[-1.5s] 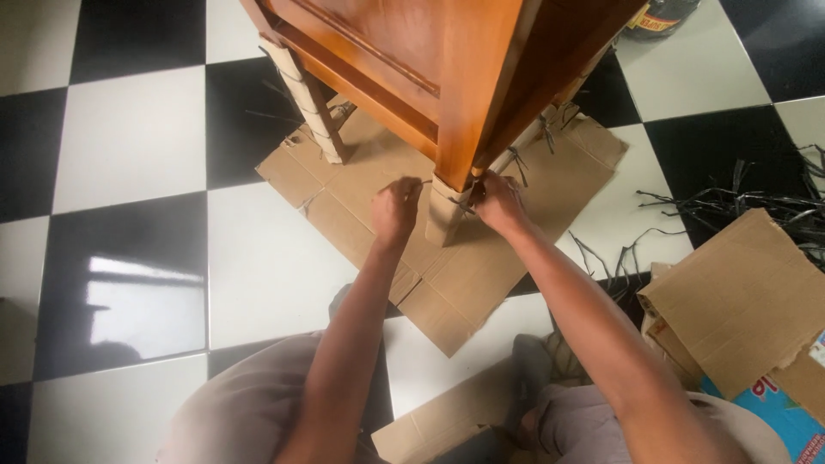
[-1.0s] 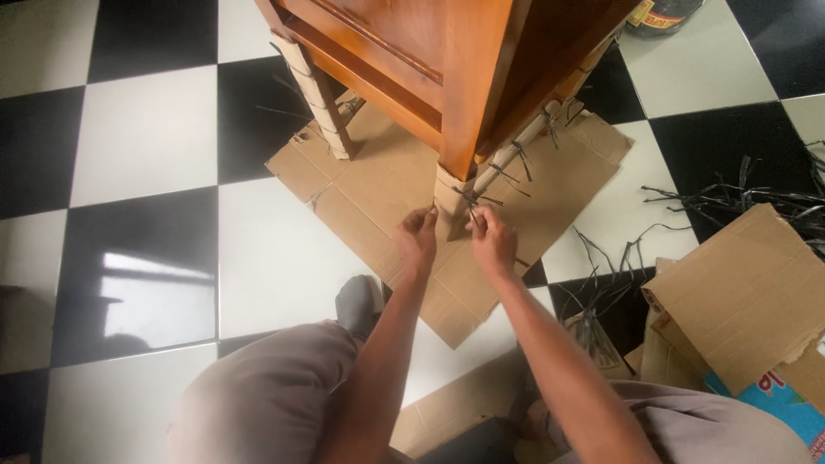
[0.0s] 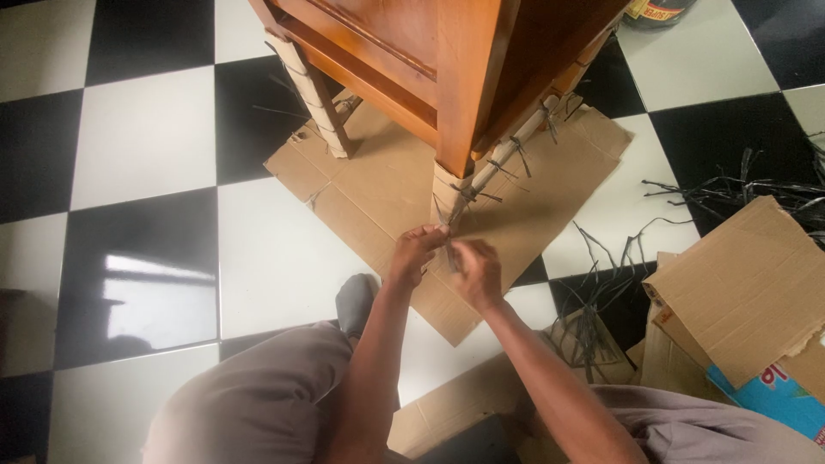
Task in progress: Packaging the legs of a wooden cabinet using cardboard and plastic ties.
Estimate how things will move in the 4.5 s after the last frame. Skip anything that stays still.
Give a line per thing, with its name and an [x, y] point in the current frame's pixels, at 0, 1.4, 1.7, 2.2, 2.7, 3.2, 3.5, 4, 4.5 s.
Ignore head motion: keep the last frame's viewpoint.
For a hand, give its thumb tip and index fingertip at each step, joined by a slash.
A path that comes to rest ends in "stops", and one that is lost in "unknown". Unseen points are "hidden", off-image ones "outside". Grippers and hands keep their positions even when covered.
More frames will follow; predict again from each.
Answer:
black plastic tie: [449, 229] [436, 221] [438, 217] [439, 217] [441, 224] [444, 221] [447, 215] [451, 218] [446, 213]
left hand: [444, 230]/[444, 230] [434, 223]/[432, 221] [420, 212]/[439, 217] [424, 215]/[444, 217] [438, 237]/[439, 233] [427, 230]/[427, 235] [419, 225]/[420, 226] [430, 237]/[439, 236] [422, 216]/[431, 214]
right hand: [454, 261]/[451, 245] [448, 230]/[443, 226] [451, 229]/[447, 229] [446, 230]/[448, 226] [453, 233]/[449, 231] [469, 227]/[466, 227] [479, 227]/[474, 225] [473, 225]/[462, 221] [469, 216]/[460, 211]

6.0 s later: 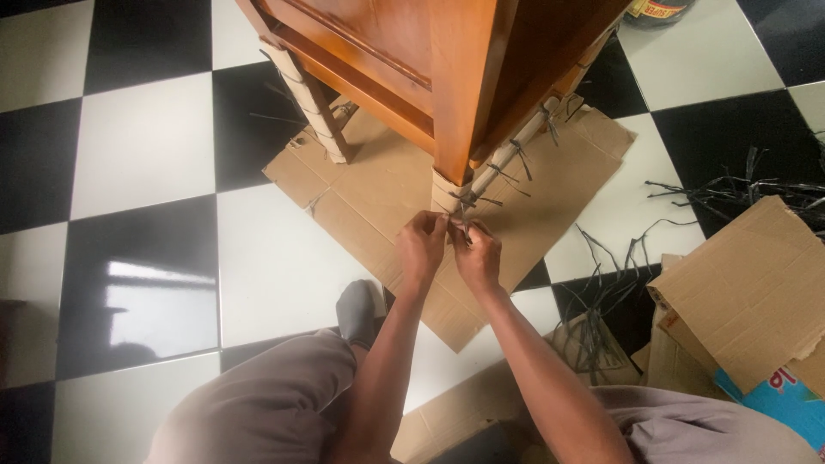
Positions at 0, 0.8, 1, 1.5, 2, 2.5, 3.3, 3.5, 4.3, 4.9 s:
black plastic tie: hidden hidden hidden hidden hidden hidden [580, 296] [577, 301] [480, 271] [470, 235]
left hand: [444, 220]/[443, 222] [448, 225]/[447, 225] [444, 222]/[443, 221] [437, 213]/[439, 213] [445, 212]/[445, 213] [445, 212]/[444, 203] [489, 296]/[492, 292] [488, 301]/[491, 299] [476, 265]/[475, 265] [407, 220]/[414, 215]
right hand: [450, 223]/[446, 232] [449, 226]/[444, 221] [450, 228]/[442, 221] [454, 233]/[456, 232] [455, 238]/[454, 242] [464, 255]/[462, 255] [573, 307]/[575, 304] [575, 313]/[576, 299] [483, 279]/[485, 279] [534, 242]/[533, 248]

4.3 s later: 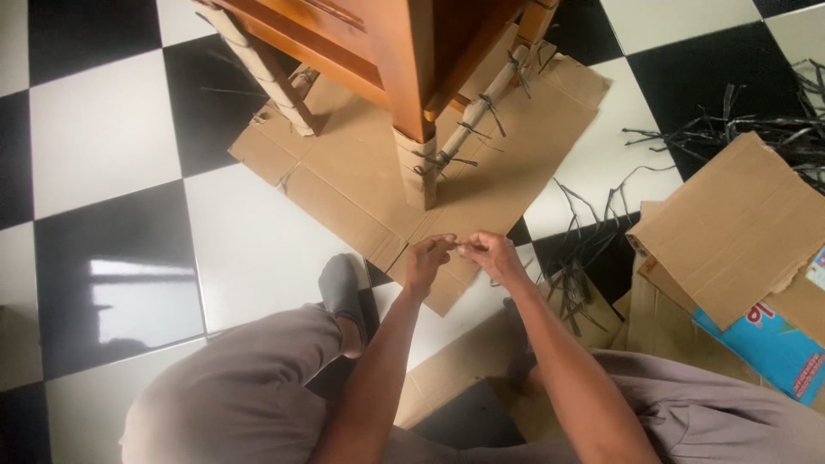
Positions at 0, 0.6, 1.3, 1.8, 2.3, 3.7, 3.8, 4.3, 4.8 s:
black plastic tie: [458, 244] [445, 208] [440, 188] [433, 182] [406, 189] [414, 235] [414, 235] [416, 227] [411, 221]
left hand: [453, 238]/[453, 238] [376, 198]/[385, 192] [395, 160]/[404, 148] [395, 182]/[401, 167] [388, 194]/[390, 191] [419, 237]/[416, 240] [419, 237]/[415, 240] [419, 237]/[417, 233] [407, 224]/[409, 225]
right hand: [461, 252]/[464, 251] [511, 208]/[511, 215] [448, 150]/[437, 157] [438, 174]/[442, 176] [445, 188]/[443, 187] [418, 252]/[419, 250] [426, 243]/[428, 239] [416, 227]/[417, 225] [419, 227]/[415, 228]

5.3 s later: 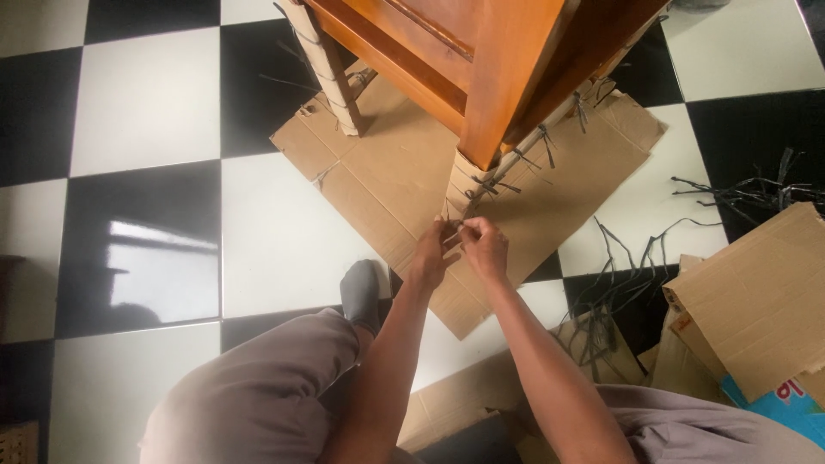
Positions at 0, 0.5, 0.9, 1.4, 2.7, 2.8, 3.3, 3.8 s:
left hand: [435, 215]/[455, 219] [449, 239]/[453, 228] [449, 233]/[446, 233] [438, 219]/[435, 224] [464, 242]/[465, 237] [459, 240]/[462, 235] [457, 226]/[456, 229] [459, 218]/[461, 219]
right hand: [462, 230]/[463, 228] [464, 237]/[459, 232] [479, 234]/[473, 228] [496, 223]/[497, 223] [463, 226]/[469, 226] [465, 225]/[469, 224] stops

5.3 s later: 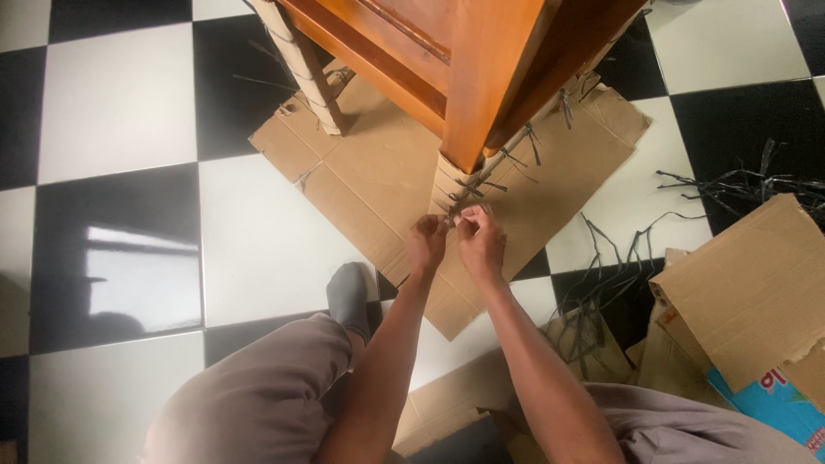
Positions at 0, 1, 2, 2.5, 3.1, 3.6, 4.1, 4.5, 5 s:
black plastic tie: [452, 217] [465, 200] stops
black plastic tie: hidden hidden [564, 292] [557, 291] [554, 279] [561, 263] [486, 272] [475, 270] [465, 248]
left hand: [447, 225]/[446, 224] [451, 244]/[448, 237] [454, 293]/[456, 291] [454, 294]/[455, 293] [453, 294]/[452, 294] [455, 296]/[453, 297] [478, 271]/[478, 272] [470, 266]/[468, 270] [422, 231]/[423, 233]
right hand: [458, 222]/[463, 219] [503, 219]/[493, 222] [549, 300]/[554, 303] [549, 303]/[549, 302] [547, 287]/[550, 289] [555, 266]/[557, 271] [487, 270]/[488, 273] [478, 276]/[478, 281] [500, 257]/[502, 259]

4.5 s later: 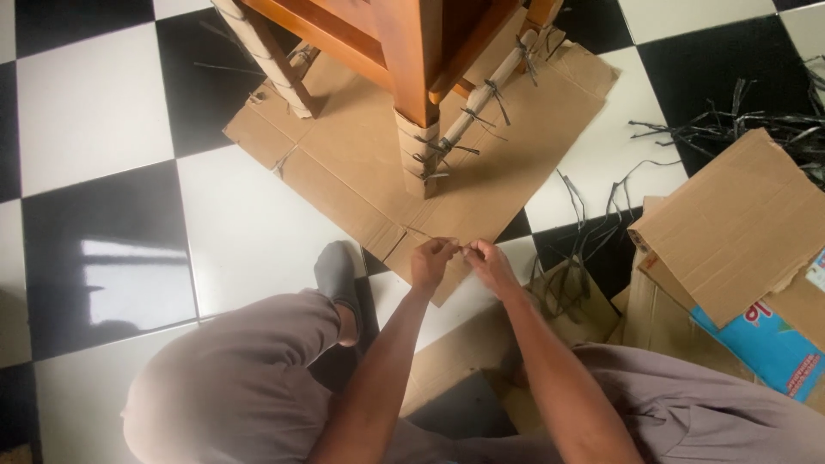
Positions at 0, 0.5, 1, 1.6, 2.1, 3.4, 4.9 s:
black plastic tie: [462, 247] [449, 227] [437, 199] [417, 197] [418, 204] [429, 214] [429, 214]
left hand: [455, 244]/[455, 248] [404, 214]/[407, 217] [388, 166]/[404, 165] [390, 178]/[393, 182] [395, 203]/[395, 204] [430, 223]/[430, 228] [423, 210]/[431, 210]
right hand: [464, 253]/[466, 258] [485, 232]/[488, 234] [447, 195]/[449, 193] [441, 202]/[446, 197] [435, 211]/[437, 212] [431, 216]/[434, 214] [437, 219]/[436, 216]

